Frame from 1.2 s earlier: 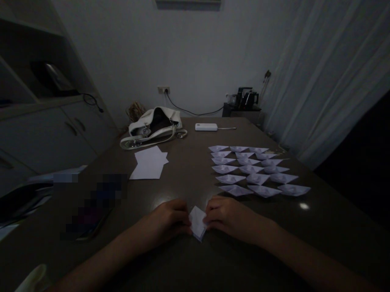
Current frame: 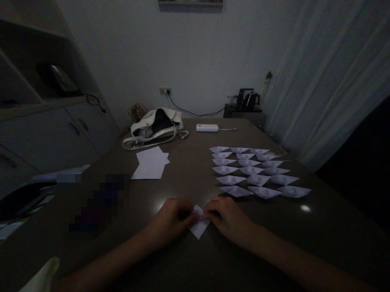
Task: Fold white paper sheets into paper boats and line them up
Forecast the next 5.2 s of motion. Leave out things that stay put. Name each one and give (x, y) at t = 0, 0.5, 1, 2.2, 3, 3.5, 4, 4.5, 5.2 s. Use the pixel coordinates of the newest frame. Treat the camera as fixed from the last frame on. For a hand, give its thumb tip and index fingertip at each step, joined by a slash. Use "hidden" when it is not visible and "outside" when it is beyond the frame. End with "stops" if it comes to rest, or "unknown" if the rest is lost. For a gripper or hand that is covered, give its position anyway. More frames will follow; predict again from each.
white folded paper boat: (199, 222) (198, 220) (198, 219) (198, 216) (200, 218) (199, 219) (200, 216) (199, 216) (200, 212)
left hand: (197, 217)/(191, 224) (197, 215)/(192, 213) (195, 215)/(195, 205) (199, 207)/(196, 202) (206, 210)/(201, 204) (204, 214)/(196, 222) (193, 219)/(190, 230) (191, 222)/(197, 226) (195, 211)/(198, 220)
right hand: (205, 216)/(205, 221) (206, 213)/(205, 215) (208, 214)/(206, 210) (202, 209)/(197, 205) (204, 205)/(200, 209) (204, 215)/(202, 214) (212, 220)/(209, 226) (212, 224)/(205, 225) (206, 212)/(206, 217)

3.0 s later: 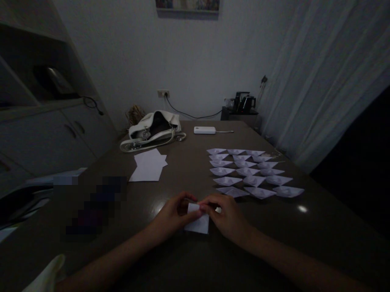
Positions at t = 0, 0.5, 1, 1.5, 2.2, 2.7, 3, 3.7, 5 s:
left hand: (203, 211)/(198, 206) (200, 215)/(193, 223) (190, 220)/(187, 231) (188, 223)/(194, 227) (192, 212)/(195, 221) (190, 213)/(195, 211) (194, 215)/(202, 216) (193, 218)/(201, 214) (202, 222)/(204, 226)
right hand: (200, 206)/(197, 210) (201, 215)/(199, 215) (209, 221)/(206, 227) (209, 224)/(201, 226) (203, 213)/(202, 218) (204, 210)/(202, 212) (204, 210)/(204, 213) (199, 219)/(200, 213) (199, 214)/(202, 219)

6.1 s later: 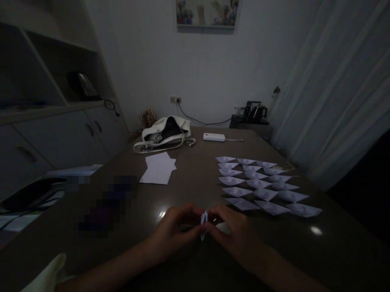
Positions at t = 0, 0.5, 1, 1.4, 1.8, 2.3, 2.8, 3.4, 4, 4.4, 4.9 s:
white folded paper boat: (204, 224) (203, 226) (203, 222) (204, 220) (204, 221) (199, 220) (203, 223) (204, 228) (203, 224) (202, 215) (205, 221)
left hand: (207, 230)/(207, 222) (201, 225)/(204, 220) (199, 222)/(205, 223) (197, 224)/(205, 228) (209, 233)/(206, 220) (208, 233)/(200, 224) (204, 226)/(202, 230) (206, 223)/(207, 222) (202, 216)/(200, 219) (196, 204)/(194, 208) (201, 224)/(201, 226)
right hand: (206, 225)/(207, 222) (207, 226)/(204, 223) (205, 220)/(207, 215) (203, 217)/(211, 220) (201, 222)/(211, 213) (199, 224)/(200, 215) (203, 222)/(209, 228) (201, 223)/(207, 227) (207, 218)/(209, 221) (213, 218)/(210, 221) (209, 230)/(213, 230)

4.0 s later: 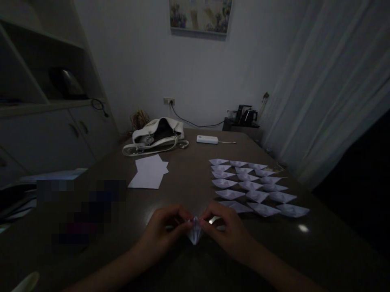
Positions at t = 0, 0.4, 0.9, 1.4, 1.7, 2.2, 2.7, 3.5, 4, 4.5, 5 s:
white folded paper boat: (195, 230) (194, 221) (198, 227) (198, 227) (197, 232) (198, 232) (197, 233) (196, 225) (195, 227) (195, 232) (193, 239)
left hand: (195, 222)/(192, 226) (189, 209)/(186, 214) (193, 231)/(194, 233) (190, 239)/(196, 239) (192, 242)/(194, 242) (191, 239)/(193, 242) (193, 241)/(194, 238) (196, 227)/(192, 225) (192, 224)/(186, 230) (199, 244)/(194, 232) (191, 246)/(189, 240)
right hand: (200, 223)/(201, 226) (205, 223)/(203, 227) (202, 237)/(206, 236) (201, 240)/(207, 240) (202, 243)/(206, 242) (196, 249)/(205, 241) (197, 245)/(208, 242) (197, 225)/(201, 236) (197, 223)/(201, 237) (199, 230)/(200, 238) (204, 241)/(201, 246)

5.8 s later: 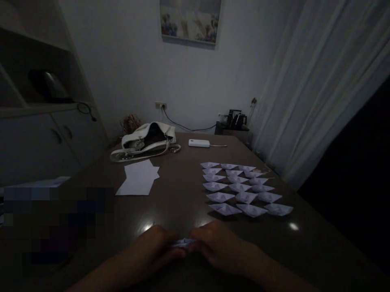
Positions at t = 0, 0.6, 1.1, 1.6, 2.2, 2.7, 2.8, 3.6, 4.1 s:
white folded paper boat: (184, 243) (186, 236) (186, 233) (189, 237) (189, 239) (189, 257) (190, 259) (191, 253) (184, 256)
left hand: (183, 252)/(179, 255) (176, 243)/(172, 253) (173, 238)/(168, 251) (187, 250)/(184, 243) (183, 256)/(183, 238) (185, 282)/(184, 249) (184, 286)/(183, 251) (188, 269)/(186, 253) (185, 249)/(185, 258)
right hand: (196, 246)/(192, 249) (200, 235)/(201, 243) (208, 230)/(201, 237) (201, 232)/(195, 231) (186, 250)/(185, 235) (182, 280)/(185, 254) (183, 286)/(186, 259) (189, 260)/(191, 254) (182, 255)/(183, 243)

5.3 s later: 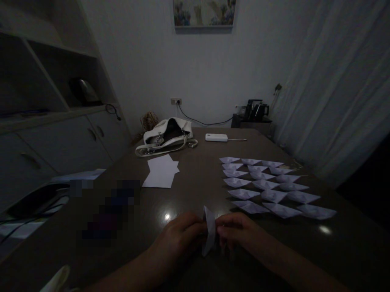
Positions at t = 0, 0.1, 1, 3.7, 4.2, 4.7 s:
white folded paper boat: (210, 231) (210, 233) (215, 219) (209, 160) stops
white paper sheet: (161, 174) (161, 174) (161, 174) (164, 170) (211, 213) (217, 211)
left hand: (206, 236)/(214, 231) (205, 236)/(213, 232) (207, 231)/(214, 221) (168, 164)/(165, 161) (219, 224)/(209, 196) (205, 200)/(204, 197)
right hand: (214, 229)/(210, 237) (214, 233)/(209, 239) (210, 226)/(218, 237) (210, 255)/(221, 264) (219, 215)/(217, 217) (229, 201)/(226, 201)

